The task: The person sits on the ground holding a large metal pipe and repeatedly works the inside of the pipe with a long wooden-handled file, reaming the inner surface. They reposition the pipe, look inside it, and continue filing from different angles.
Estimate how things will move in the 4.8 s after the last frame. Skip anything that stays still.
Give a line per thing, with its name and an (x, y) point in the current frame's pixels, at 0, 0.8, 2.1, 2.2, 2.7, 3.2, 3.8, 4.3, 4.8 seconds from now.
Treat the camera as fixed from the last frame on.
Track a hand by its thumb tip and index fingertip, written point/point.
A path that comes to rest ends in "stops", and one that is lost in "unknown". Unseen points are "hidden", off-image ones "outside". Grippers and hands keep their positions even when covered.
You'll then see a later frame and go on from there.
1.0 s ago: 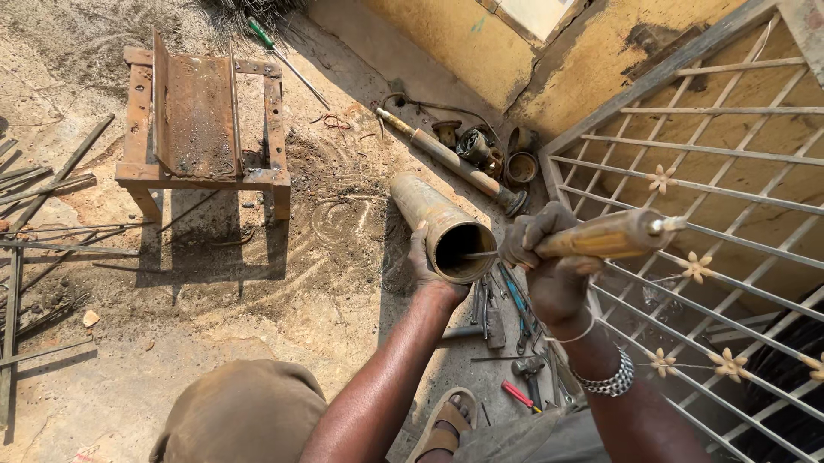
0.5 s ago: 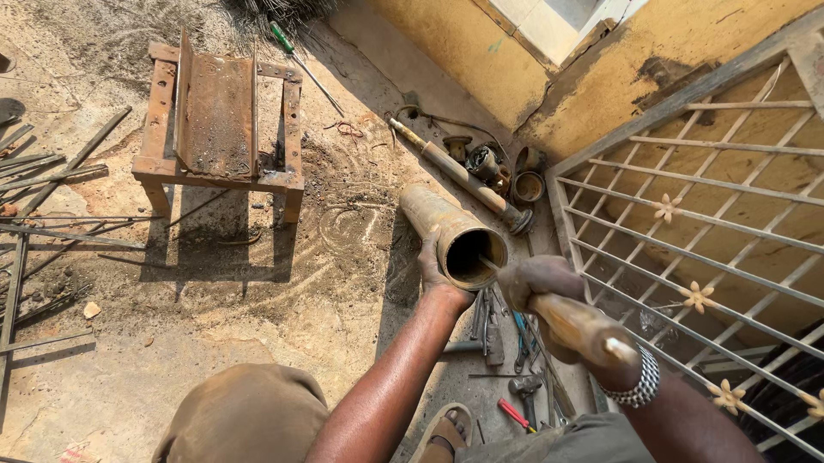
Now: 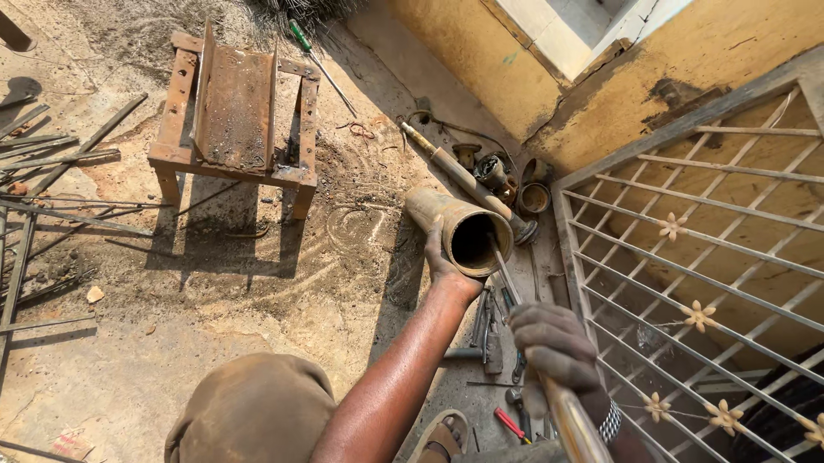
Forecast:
large metal pipe: (455, 224) (457, 234) (448, 204) (461, 189) (458, 198) (451, 178) (464, 174) (486, 184) (482, 199)
long file tool with yellow-brown handle: (547, 373) (584, 349) (584, 248) (595, 230) (604, 230) (577, 196) (652, 227) (629, 197) (621, 202)
left hand: (436, 217)/(474, 209) (438, 229)/(468, 222) (410, 191)/(423, 181) (456, 181)/(414, 143) (476, 229)/(465, 154) (474, 216)/(451, 135) (465, 209)/(465, 125) (488, 213)/(482, 141) (494, 238)/(481, 156)
right hand: (552, 402)/(552, 356) (598, 369)/(570, 306) (557, 239)/(596, 228) (562, 228)/(601, 216) (576, 213)/(608, 194) (560, 201)/(574, 202) (595, 191)/(618, 184) (604, 188)/(609, 186) (605, 197)/(600, 192)

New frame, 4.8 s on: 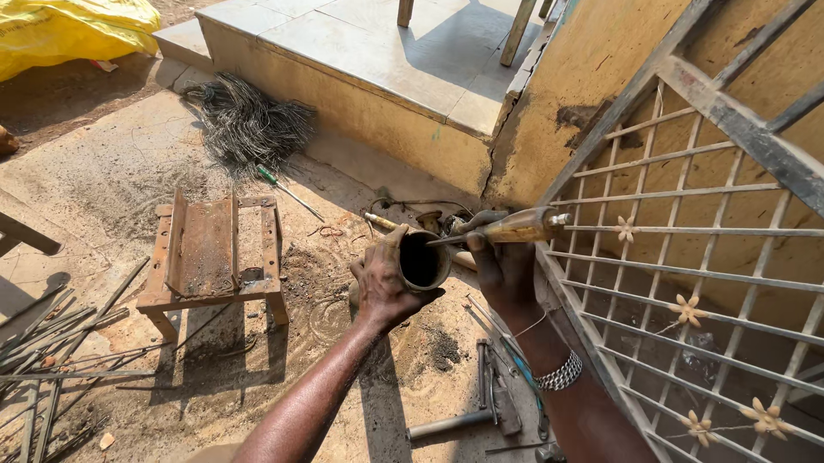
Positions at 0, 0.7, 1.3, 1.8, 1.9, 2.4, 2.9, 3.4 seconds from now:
large metal pipe: (417, 262) (364, 253) (381, 256) (377, 250) (376, 247) (376, 251) (384, 247) (390, 259)
long file tool with yellow-brown handle: (496, 231) (417, 218) (483, 225) (464, 232) (436, 225) (442, 206) (489, 217) (494, 236)
left hand: (442, 294)/(403, 227) (382, 285)/(345, 219) (405, 283)/(367, 216) (393, 275)/(367, 211) (393, 271)/(363, 212) (384, 276)/(366, 213) (402, 271)/(371, 212) (403, 296)/(385, 221)
right hand: (477, 232)/(479, 229) (412, 224)/(418, 217) (438, 221)/(445, 214) (427, 225)/(430, 221) (424, 224)/(426, 222) (422, 211)/(428, 205) (441, 212)/(444, 207) (443, 225)/(443, 220)

